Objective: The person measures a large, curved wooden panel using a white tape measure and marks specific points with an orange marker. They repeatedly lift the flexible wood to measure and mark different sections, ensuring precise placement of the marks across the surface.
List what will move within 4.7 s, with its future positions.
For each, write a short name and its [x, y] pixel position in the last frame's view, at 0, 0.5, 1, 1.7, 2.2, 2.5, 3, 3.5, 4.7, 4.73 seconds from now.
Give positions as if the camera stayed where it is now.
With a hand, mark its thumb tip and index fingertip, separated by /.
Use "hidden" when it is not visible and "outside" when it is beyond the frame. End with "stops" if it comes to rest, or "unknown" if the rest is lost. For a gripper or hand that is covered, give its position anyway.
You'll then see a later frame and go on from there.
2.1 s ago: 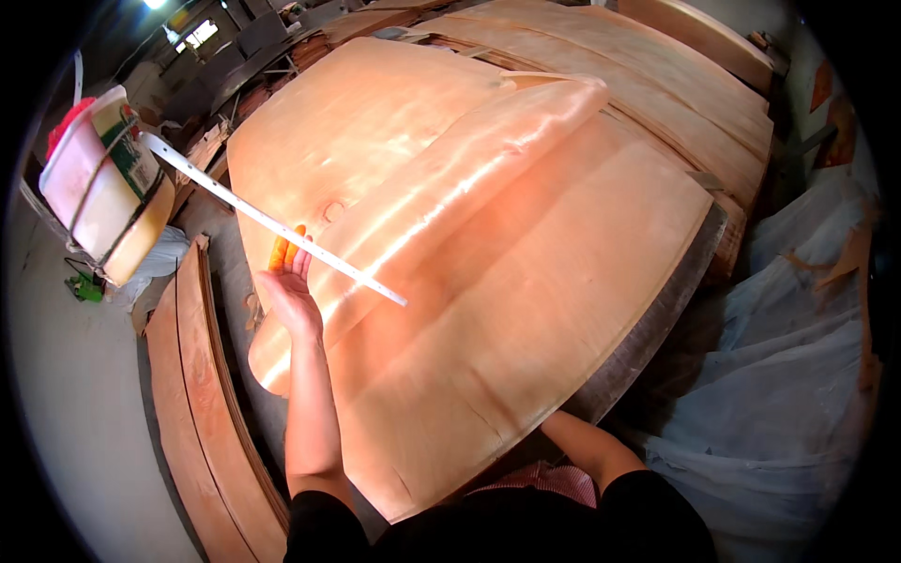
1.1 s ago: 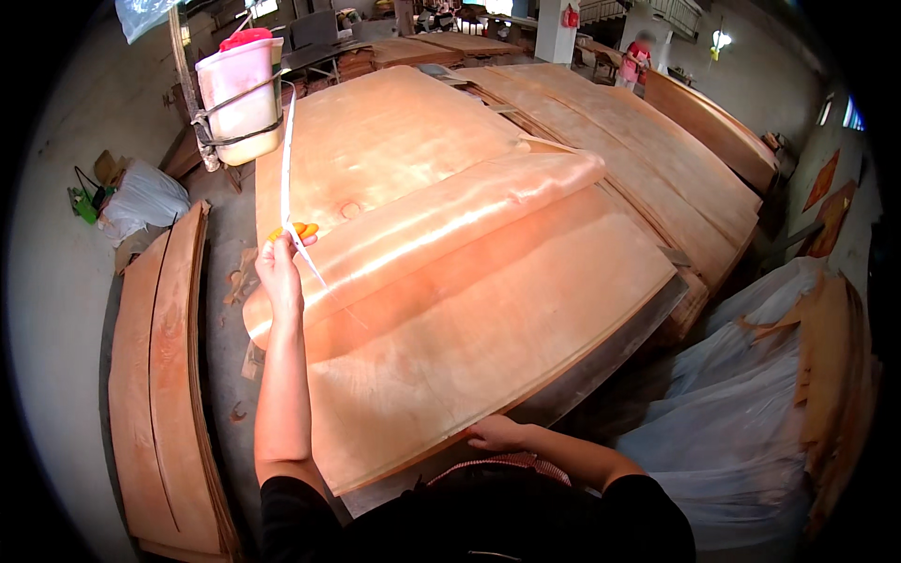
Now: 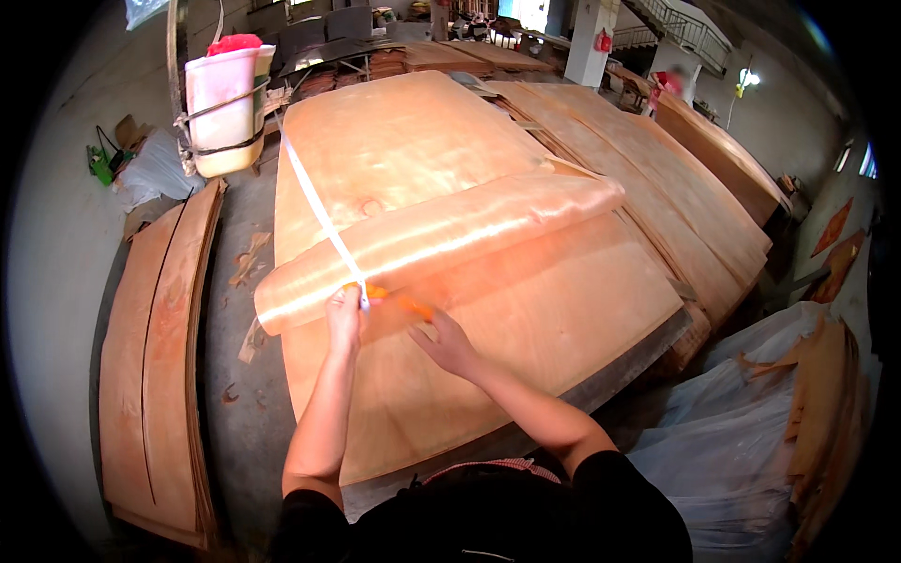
long white perforated tape: [321, 214] [389, 240] [439, 184] [340, 159] stops
short strip of white tape: hidden hidden [432, 355] [386, 451] [375, 460] [374, 459] [381, 458] [387, 447] [372, 385] [377, 369]
left hand: [354, 285]/[368, 289] [392, 315]/[403, 322] [424, 344]/[437, 342] [363, 459]/[368, 450] [371, 476]/[345, 463] [375, 477]/[341, 466] [398, 481]/[369, 463] [399, 480]/[372, 462] [375, 428]/[346, 412] unknown
right hand: [412, 330]/[409, 308] [395, 302]/[387, 305] [458, 263]/[429, 259] [407, 446]/[408, 453] [393, 455]/[398, 462] [392, 455]/[397, 462] [391, 456]/[396, 462] [395, 430]/[401, 427] [381, 372]/[384, 372] [387, 361]/[391, 361]

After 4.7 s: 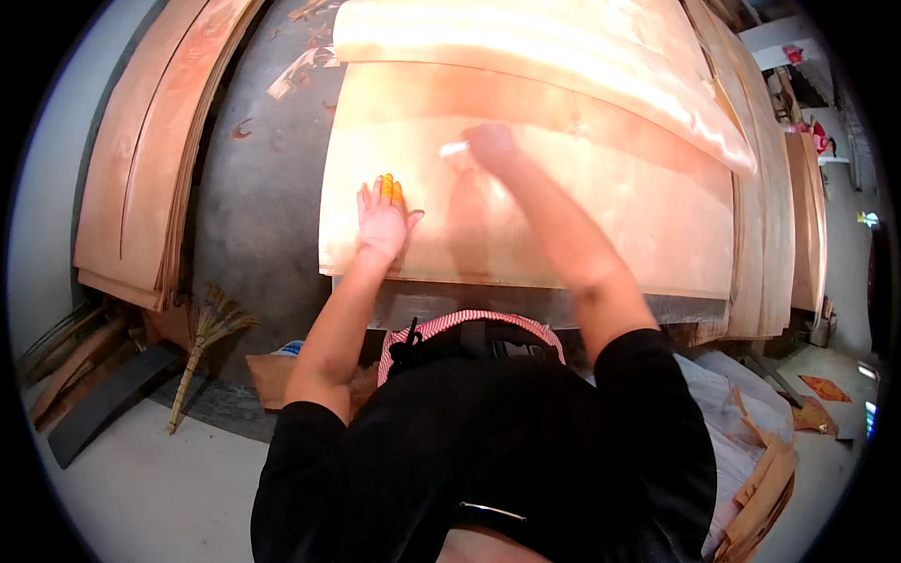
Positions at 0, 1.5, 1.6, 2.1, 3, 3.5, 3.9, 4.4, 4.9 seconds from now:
short strip of white tape: [453, 148] [514, 248] [505, 244] [550, 209] [598, 246] [638, 261] [632, 251] [635, 258] [629, 236]
right hand: [472, 145]/[475, 147] [523, 242]/[524, 243] [518, 232]/[518, 230] [566, 208]/[564, 207] [599, 254]/[589, 257] [642, 268]/[631, 272] [636, 259]/[626, 262] [640, 265]/[628, 264] [634, 243]/[626, 245]

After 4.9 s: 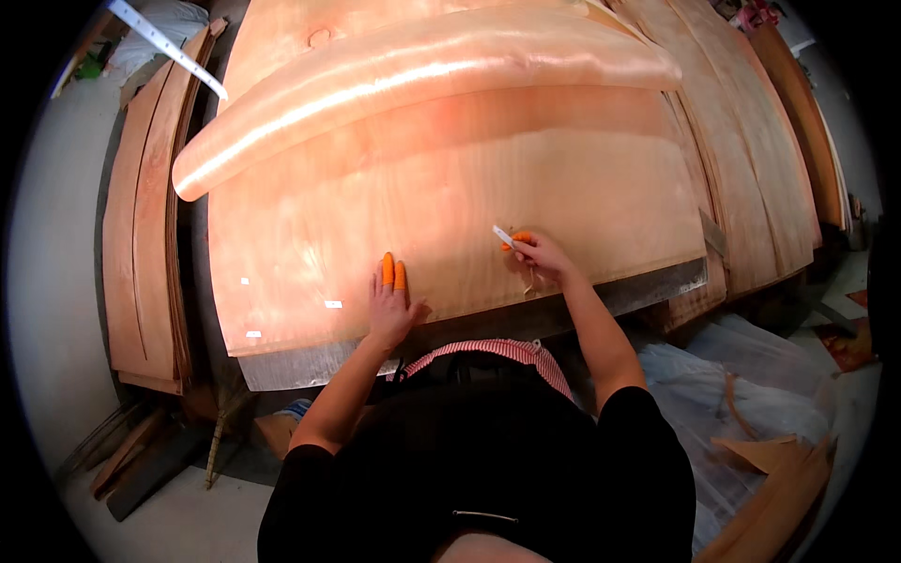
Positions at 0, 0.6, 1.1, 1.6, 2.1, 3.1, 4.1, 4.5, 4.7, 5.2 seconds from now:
short strip of white tape: [504, 236] [460, 254] [457, 254] [465, 254] [486, 281] [462, 291] [493, 265] [507, 253] [509, 265] [523, 292]
left hand: [419, 298]/[397, 263] [467, 294]/[452, 256] [460, 295]/[442, 256] [471, 295]/[455, 258] [443, 312]/[437, 282] [459, 327]/[450, 295] [464, 331]/[463, 293] [459, 325]/[460, 294] [451, 322]/[452, 294] [452, 314]/[457, 292]
right hand: [512, 243]/[504, 248] [468, 255]/[470, 262] [468, 256]/[468, 263] [481, 253]/[484, 253] [497, 278]/[500, 285] [472, 294]/[479, 300] [484, 264]/[484, 262] [519, 258]/[520, 264] [518, 269]/[517, 274] [529, 302]/[524, 307]

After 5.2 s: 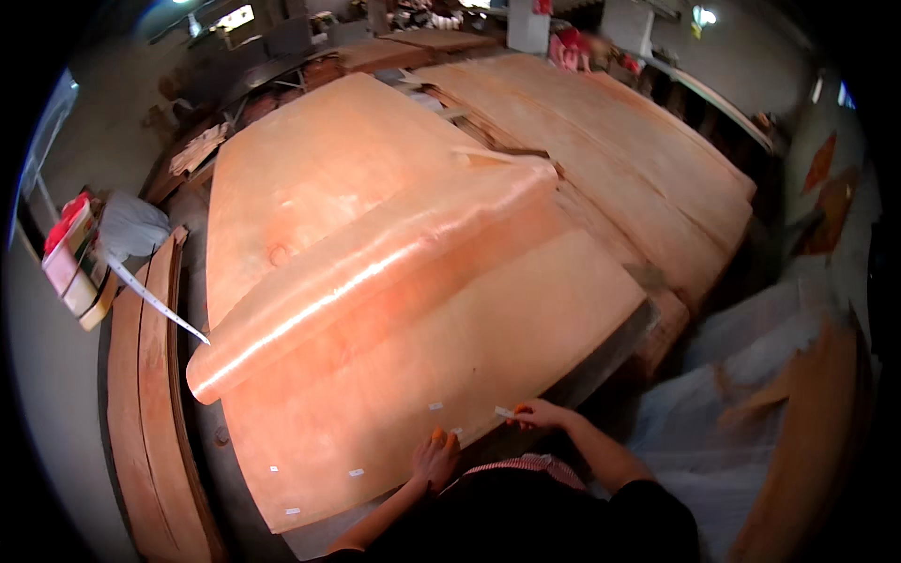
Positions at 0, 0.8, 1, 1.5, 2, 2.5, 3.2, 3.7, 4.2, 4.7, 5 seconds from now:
short strip of white tape: [504, 412] [591, 320] [591, 320] [599, 317] [600, 293] [564, 287] [596, 250] [615, 265] [612, 268] [648, 269] [632, 277]
left hand: [455, 453]/[452, 434] [524, 389]/[520, 366] [565, 375]/[561, 353] [588, 367]/[583, 343] [586, 372]/[582, 349] [556, 328]/[549, 317] [560, 326]/[550, 306] [586, 273]/[584, 266] [589, 280]/[598, 279] [595, 287]/[599, 278] [609, 315]/[608, 299]
right hand: [512, 417]/[511, 423] [590, 336]/[591, 340] [589, 336]/[589, 340] [590, 339]/[590, 340] [592, 313]/[593, 312] [557, 303]/[558, 308] [592, 273]/[589, 276] [601, 283]/[596, 285] [598, 289]/[597, 293] [640, 289]/[638, 293] [624, 295]/[627, 298]

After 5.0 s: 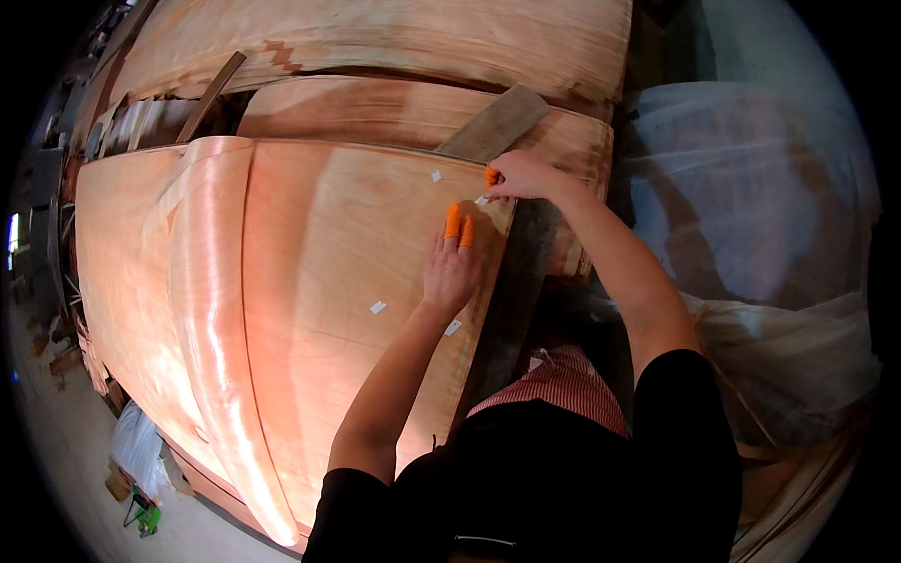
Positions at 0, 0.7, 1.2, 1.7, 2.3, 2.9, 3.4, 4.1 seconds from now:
flat wood veneer sheet: [345, 345] [345, 345] [345, 345] [347, 349] [321, 351] [380, 357] stops
left hand: [482, 255]/[466, 225] [502, 252]/[487, 210] [508, 267]/[489, 213] [471, 279]/[451, 249] [246, 352]/[263, 353] outside unknown
right hand: [491, 194]/[498, 189] [501, 181]/[507, 162] [502, 176]/[518, 151] [548, 186]/[558, 166] [522, 215]/[520, 195] [540, 207]/[541, 185] [494, 224]/[492, 202] [428, 338]/[421, 322]

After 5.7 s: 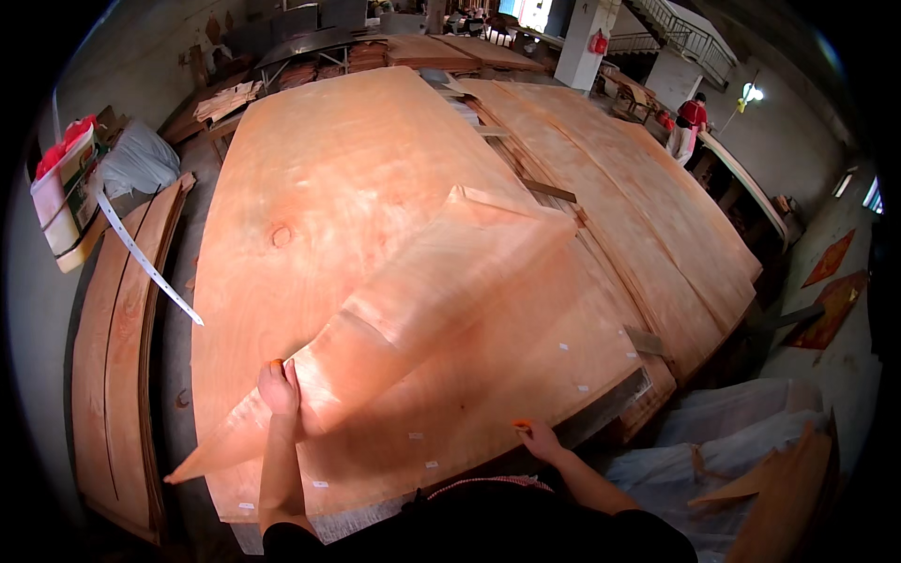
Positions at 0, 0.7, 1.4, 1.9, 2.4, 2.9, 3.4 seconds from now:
curled wood veneer sheets: [422, 303] [420, 373] [435, 361] [442, 329] [446, 326] [442, 334] [429, 323]
cracked wood veneer sheet: hidden hidden [431, 437] [478, 418] [481, 412] [473, 416] [473, 416]
left hand: [290, 363]/[283, 365] [295, 390]/[287, 399] [293, 374]/[282, 385] [270, 344]/[265, 349] [268, 341]/[260, 348] [268, 346]/[261, 354] [289, 315]/[283, 317]
right hand: [519, 432]/[516, 424] [510, 442]/[505, 435] [517, 447]/[517, 435] [607, 403]/[613, 385] [639, 380]/[631, 377] [651, 387]/[656, 382] [548, 403]/[559, 389]

